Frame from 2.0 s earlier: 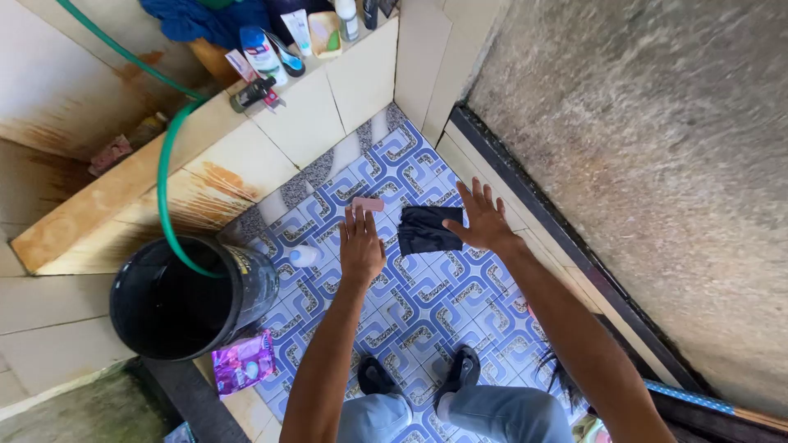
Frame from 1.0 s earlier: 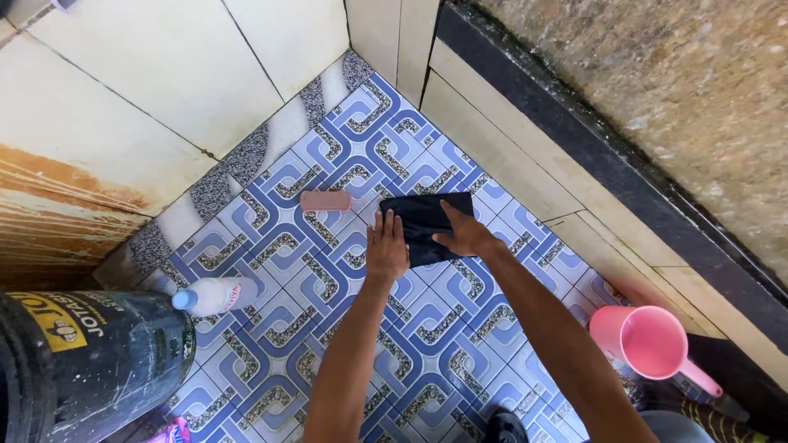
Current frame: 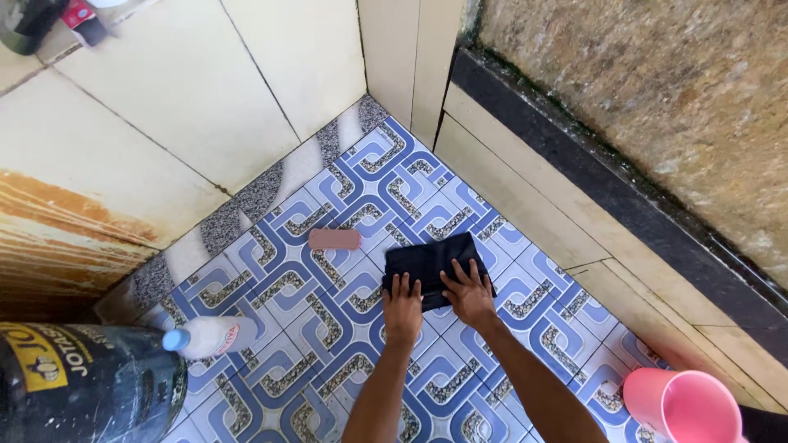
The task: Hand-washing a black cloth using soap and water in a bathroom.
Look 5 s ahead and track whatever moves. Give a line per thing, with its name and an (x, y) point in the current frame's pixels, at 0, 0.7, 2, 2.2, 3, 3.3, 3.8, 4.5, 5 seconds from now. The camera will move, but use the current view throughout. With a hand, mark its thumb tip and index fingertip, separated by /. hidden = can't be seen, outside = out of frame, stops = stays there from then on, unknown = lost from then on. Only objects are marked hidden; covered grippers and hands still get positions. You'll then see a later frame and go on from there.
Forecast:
black cloth: (435, 271) (427, 300) (427, 269) (432, 272) (447, 314) (438, 349) (421, 372) (444, 328) (440, 300)
left hand: (420, 294)/(417, 277) (425, 311)/(414, 304) (419, 226)/(431, 241) (408, 228)/(422, 243) (431, 280)/(411, 249) (419, 321)/(391, 289) (397, 316)/(378, 305) (402, 294)/(385, 271) (427, 319)/(421, 287)
right hand: (444, 291)/(441, 270) (434, 297)/(430, 283) (444, 248)/(438, 257) (438, 259)/(443, 274) (472, 269)/(482, 220) (448, 316)/(439, 260) (449, 331)/(443, 282) (491, 274)/(501, 255) (448, 317)/(440, 293)

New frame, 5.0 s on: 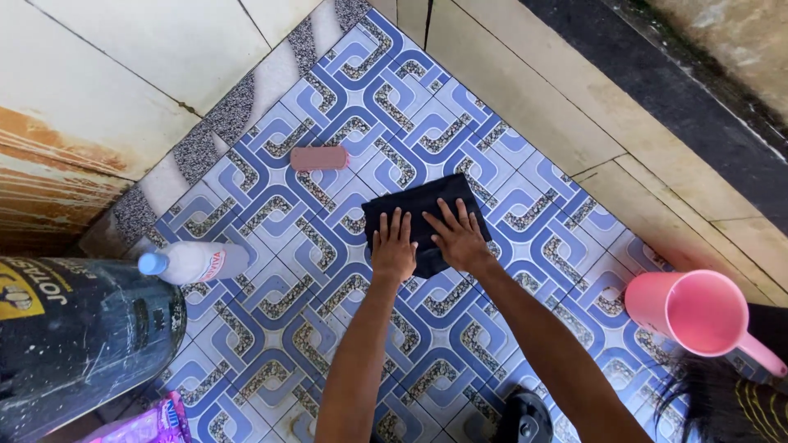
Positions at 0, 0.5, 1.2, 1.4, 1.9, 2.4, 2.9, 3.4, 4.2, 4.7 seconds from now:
black cloth: (424, 221) (422, 154) (427, 151) (431, 180) (437, 234) (427, 186) (414, 127) (410, 133) (424, 216) (426, 190)
left hand: (413, 243)/(405, 212) (408, 202)/(406, 142) (418, 209)/(410, 140) (421, 241)/(414, 171) (434, 260)/(421, 212) (420, 193)/(412, 162) (413, 143)/(398, 104) (408, 154)/(396, 110) (427, 236)/(412, 199) (428, 223)/(406, 166)
right hand: (433, 239)/(424, 215) (426, 167)/(424, 141) (428, 166)/(426, 142) (433, 195)/(430, 171) (439, 252)/(435, 217) (426, 194)/(422, 166) (409, 134)/(407, 106) (407, 141)/(403, 113) (432, 242)/(422, 204) (428, 205)/(423, 166)

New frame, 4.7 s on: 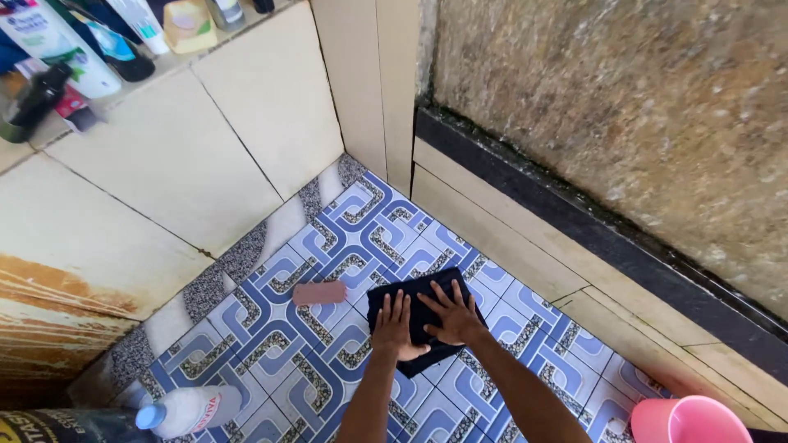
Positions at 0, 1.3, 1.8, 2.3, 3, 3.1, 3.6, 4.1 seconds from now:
black cloth: (424, 317) (423, 320) (434, 351) (482, 326) (456, 371) (453, 368) (418, 305) (405, 251)
left hand: (426, 349)/(406, 295) (431, 361)/(407, 302) (433, 373)/(420, 330) (481, 341)/(472, 304) (449, 395)/(440, 357) (441, 388)/(436, 354) (413, 313)/(403, 282) (400, 268)/(392, 230)
right hand: (425, 333)/(420, 296) (422, 336)/(421, 304) (435, 369)/(435, 334) (485, 343)/(488, 309) (457, 401)/(449, 356) (454, 398)/(444, 353) (416, 320)/(412, 285) (406, 264)/(401, 235)

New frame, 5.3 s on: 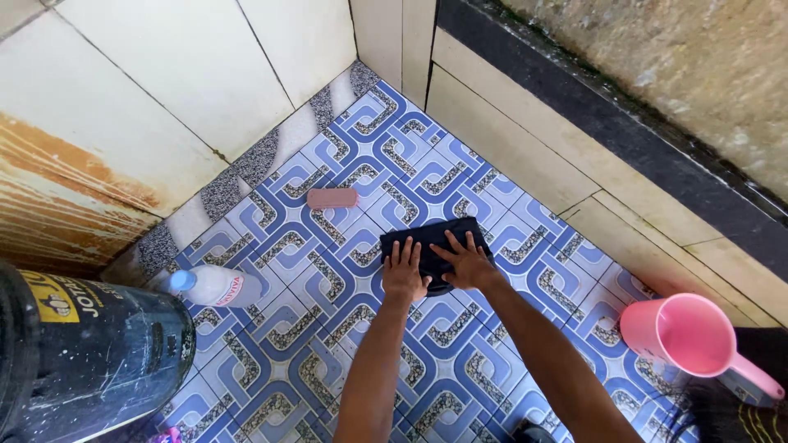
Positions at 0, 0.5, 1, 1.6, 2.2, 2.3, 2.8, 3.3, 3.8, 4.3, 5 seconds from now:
pink plastic water dipper: (686, 333) (686, 333) (686, 333) (672, 342) (592, 253) (563, 240) (351, 216) (159, 235) outside outside outside
left hand: (431, 279)/(417, 239) (470, 236)/(464, 198) (602, 275)/(591, 250) (644, 318)/(628, 313) (557, 229)/(541, 227) (525, 216)/(510, 214) (303, 194)/(290, 198) (86, 242)/(77, 240) outside outside outside
right hand: (443, 280)/(430, 246) (514, 257)/(516, 219) (648, 305)/(652, 285) (714, 369)/(723, 366) (637, 280)/(637, 292) (604, 269)/(608, 285) (391, 246)/(412, 250) (211, 257)/(248, 259) outside outside outside

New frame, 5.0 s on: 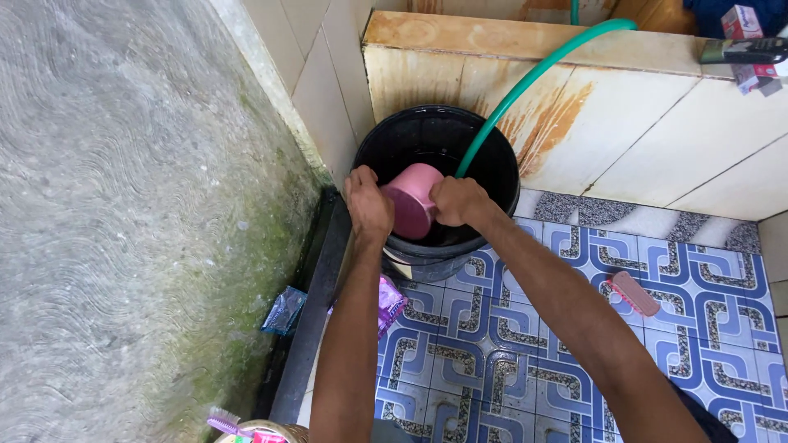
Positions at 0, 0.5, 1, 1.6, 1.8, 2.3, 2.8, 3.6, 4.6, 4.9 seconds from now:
black cloth: (704, 417) (704, 417) (704, 417) (704, 417) (704, 417) (704, 417) (704, 417) (704, 417) outside outside
pink plastic water dipper: (412, 201) (438, 163) (662, 169) outside outside outside outside outside outside outside
left hand: (381, 195)/(377, 179) (388, 163)/(386, 156) (602, 160)/(607, 132) (769, 299)/(783, 272) (759, 308)/(770, 287) (725, 326)/(728, 306) (710, 312)/(716, 299) (740, 398)/(749, 383) outside outside
right hand: (437, 217)/(442, 205) (472, 176)/(477, 196) (716, 211)/(695, 233) outside outside outside outside outside outside outside

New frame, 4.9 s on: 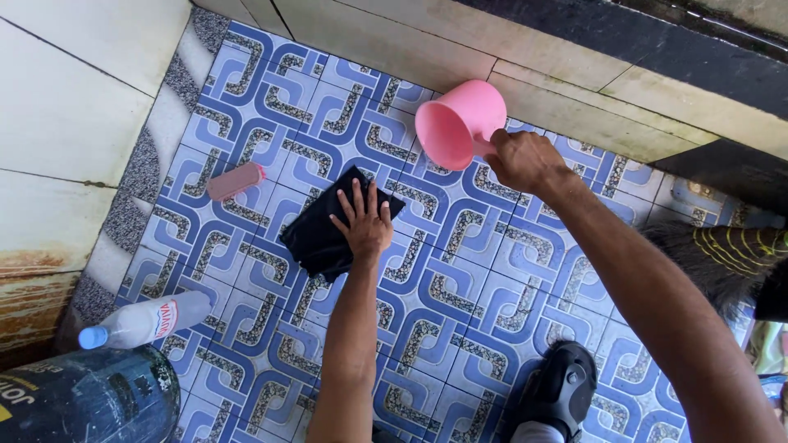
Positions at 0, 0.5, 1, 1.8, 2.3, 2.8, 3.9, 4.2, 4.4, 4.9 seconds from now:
black cloth: (337, 225) (307, 266) (277, 298) (291, 255) (338, 218) (336, 208) (270, 164) (276, 165) (275, 171) (293, 190)
pink plastic water dipper: (458, 124) (398, 138) (250, 168) (240, 153) (409, 98) stops
left hand: (386, 204)/(373, 181) (338, 246)/(307, 229) (285, 285)/(254, 274) (297, 222)/(270, 210) (353, 207)/(311, 189) (324, 205)/(321, 214) (221, 176)/(222, 177) (206, 178)/(227, 190) (203, 184)/(226, 190) (221, 184)/(238, 184)
right hand: (488, 159)/(497, 143) (431, 171)/(438, 152) (287, 198)/(293, 180) (288, 195)/(292, 183) (445, 127)/(454, 129) (389, 151)/(391, 137) (250, 158)/(248, 170) (247, 167)/(253, 186) (247, 175)/(253, 189) (248, 181)/(263, 190)

